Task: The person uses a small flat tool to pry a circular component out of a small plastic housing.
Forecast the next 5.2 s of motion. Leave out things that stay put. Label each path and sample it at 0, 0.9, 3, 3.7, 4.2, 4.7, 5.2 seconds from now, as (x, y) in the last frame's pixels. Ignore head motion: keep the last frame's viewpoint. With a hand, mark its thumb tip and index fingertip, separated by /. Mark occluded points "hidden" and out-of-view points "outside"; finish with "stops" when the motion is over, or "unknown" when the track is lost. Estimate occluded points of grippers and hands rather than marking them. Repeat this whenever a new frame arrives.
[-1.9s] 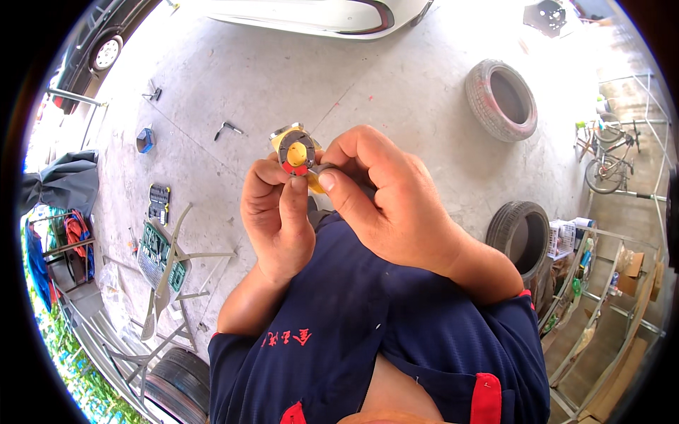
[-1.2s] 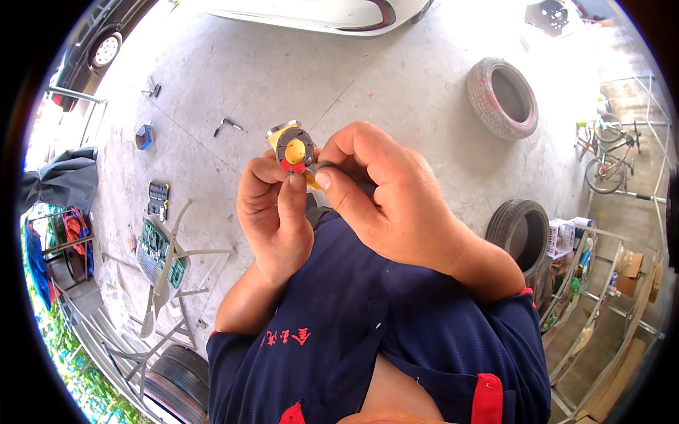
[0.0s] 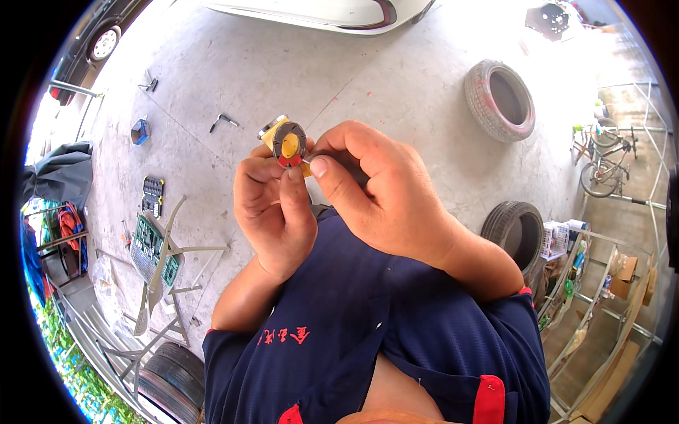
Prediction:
yellow plastic housing with gray ring: (286, 143) (288, 144) (278, 152) (279, 150) (305, 151) stops
small dark flat pry tool: (339, 162) (334, 184) (302, 178) (302, 174) (361, 154) (347, 155) (350, 154)
left hand: (295, 169)/(287, 171) (299, 165)/(291, 171) (291, 180)/(285, 180) (290, 178)/(284, 178) (304, 179)/(299, 185) (306, 179)/(306, 179) (306, 177)/(308, 177)
right hand: (321, 166)/(328, 160) (317, 184)/(333, 186) (313, 190)/(321, 173) (314, 187)/(319, 170) (342, 147)/(350, 138) (321, 152)/(338, 147) (324, 153)/(347, 148)

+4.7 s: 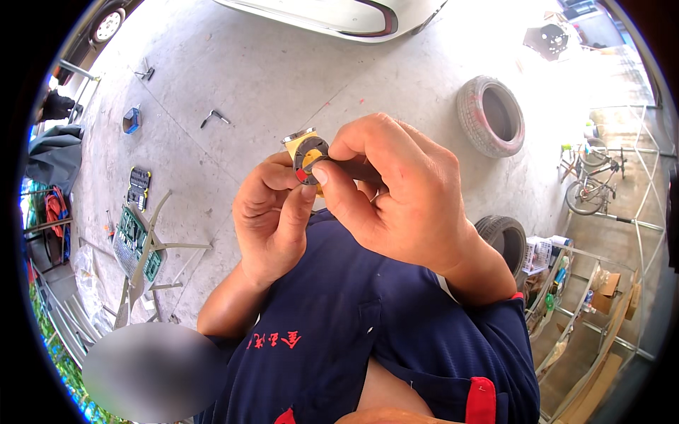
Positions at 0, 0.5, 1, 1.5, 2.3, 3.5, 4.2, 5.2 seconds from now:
yellow plastic housing with gray ring: (308, 157) (308, 156) (304, 159) (306, 161) (305, 164) (307, 162) (312, 158) (277, 117)
small dark flat pry tool: (352, 167) (354, 167) (350, 171) (352, 174) (319, 182) (350, 172) (334, 180) (385, 135)
left hand: (306, 187)/(306, 187) (306, 186)/(308, 186) (304, 189)/(304, 189) (306, 193)/(303, 193) (310, 196)/(306, 196) (308, 191)/(304, 191) (316, 195)/(314, 191) (252, 122)/(264, 123)
right hand: (326, 163)/(345, 159) (328, 164)/(353, 162) (326, 170)/(348, 164) (326, 171)/(351, 168) (335, 179)/(337, 178) (333, 175)/(350, 166) (331, 178)/(347, 170) (367, 137)/(363, 127)

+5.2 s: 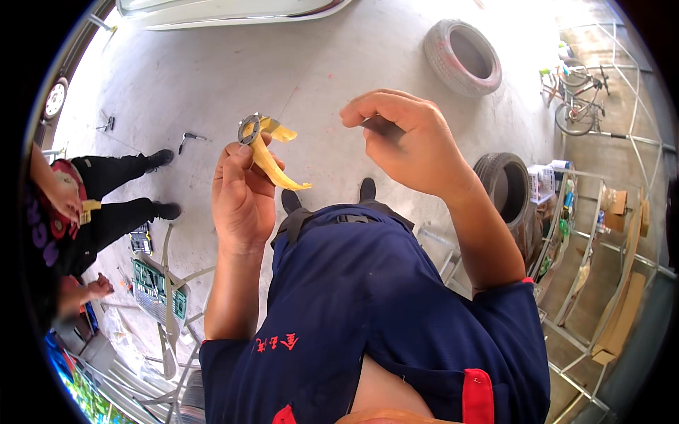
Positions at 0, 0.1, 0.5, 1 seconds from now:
yellow plastic housing with gray ring: (260, 138) (265, 128) (332, 81) (469, 31)
small dark flat pry tool: (382, 127) (389, 133) (411, 119) hidden
left hand: (236, 152)/(248, 149) (245, 135)/(257, 137) (311, 69)/(328, 69) (437, 13)/(451, 25)
right hand: (363, 134)/(357, 125) (365, 133)/(365, 124) (395, 120)/(407, 111) (491, 26)/(489, 21)

